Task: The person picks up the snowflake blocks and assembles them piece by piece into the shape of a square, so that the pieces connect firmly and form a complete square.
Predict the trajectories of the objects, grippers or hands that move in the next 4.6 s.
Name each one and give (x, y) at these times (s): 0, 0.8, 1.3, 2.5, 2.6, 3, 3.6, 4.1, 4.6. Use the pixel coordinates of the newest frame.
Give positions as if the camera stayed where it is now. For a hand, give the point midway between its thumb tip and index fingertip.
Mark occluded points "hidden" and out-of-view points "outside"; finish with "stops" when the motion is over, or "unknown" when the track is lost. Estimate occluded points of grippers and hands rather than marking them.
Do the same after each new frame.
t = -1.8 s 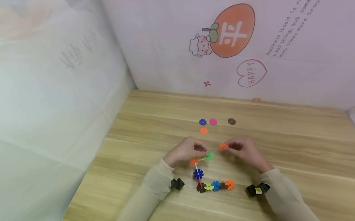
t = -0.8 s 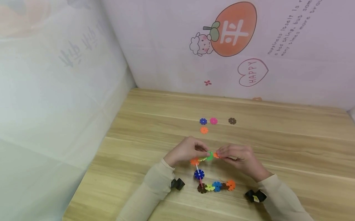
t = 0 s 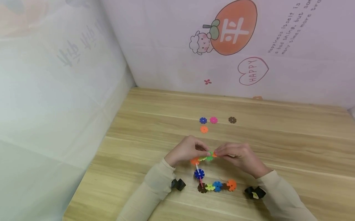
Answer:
brown snowflake block: (232, 120) (232, 120) (232, 121) (229, 133) (227, 138) (226, 147) (223, 152) (221, 153) (220, 153)
right hand: (222, 157) (225, 144) (235, 121) (233, 134) (230, 139) (229, 148) (226, 152) (224, 154) (223, 154)

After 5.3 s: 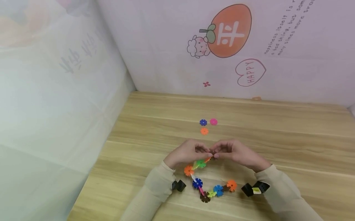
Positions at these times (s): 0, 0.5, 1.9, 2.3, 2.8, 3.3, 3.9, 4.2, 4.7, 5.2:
multicolored snowflake block assembly: (197, 184) (198, 186) (206, 190) (206, 190) (207, 189) (209, 187) (214, 185) (215, 185) (216, 187) (215, 190)
orange snowflake block: (208, 160) (205, 159) (196, 161) (196, 160) (197, 160) (197, 160) (199, 160) (199, 160) stops
brown snowflake block: (213, 154) (211, 152) (198, 154) (198, 154) (199, 154) (199, 153) (200, 153) (200, 154) stops
orange snowflake block: (205, 131) (205, 131) (205, 132) (205, 133) (211, 136) (218, 143) (212, 152) (209, 153) (209, 155) (208, 157)
left hand: (215, 156) (213, 155) (200, 155) (200, 155) (200, 155) (201, 155) (202, 155) stops
right hand: (215, 153) (216, 148) (208, 134) (209, 134) (214, 136) (222, 144) (215, 154) (213, 156) stops

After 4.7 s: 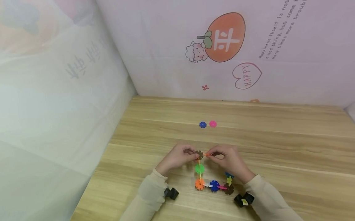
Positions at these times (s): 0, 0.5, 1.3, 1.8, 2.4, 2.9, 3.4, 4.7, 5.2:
orange snowflake block: (207, 155) (206, 156) (201, 154) (200, 155) stops
pink snowflake block: (213, 124) (213, 124) (213, 124) (213, 124) (212, 125) (215, 127) (223, 134) (207, 154) (206, 154)
right hand: (210, 157) (210, 158) (206, 157) (217, 135) (216, 125) (218, 126) (225, 134) (210, 156) (208, 156)

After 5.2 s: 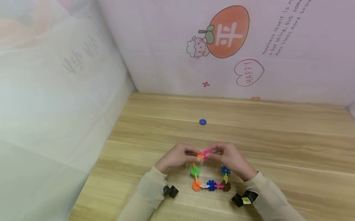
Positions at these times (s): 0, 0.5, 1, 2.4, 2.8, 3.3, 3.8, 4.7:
orange snowflake block: (200, 156) (199, 156) (194, 161) (190, 161) stops
pink snowflake block: (207, 153) (205, 153) (201, 155) (197, 156) stops
dark blue snowflake block: (202, 122) (202, 122) (202, 122) (202, 122) (202, 122) (208, 126) (210, 139) (206, 152)
right hand: (209, 155) (208, 154) (205, 154) (206, 122) (206, 121) (210, 128) (212, 142) (209, 154)

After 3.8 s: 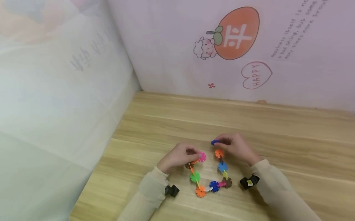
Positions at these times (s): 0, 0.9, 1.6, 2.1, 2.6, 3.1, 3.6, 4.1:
dark blue snowflake block: (215, 142) (211, 155) (209, 157) (209, 155) (209, 156) (210, 158) (211, 160) (212, 161)
left hand: (205, 157) (205, 158) (207, 158) (206, 157) (207, 158) (207, 160) (209, 161) (210, 161)
right hand: (217, 145) (214, 157) (212, 159) (221, 150) (225, 154) (225, 156) stops

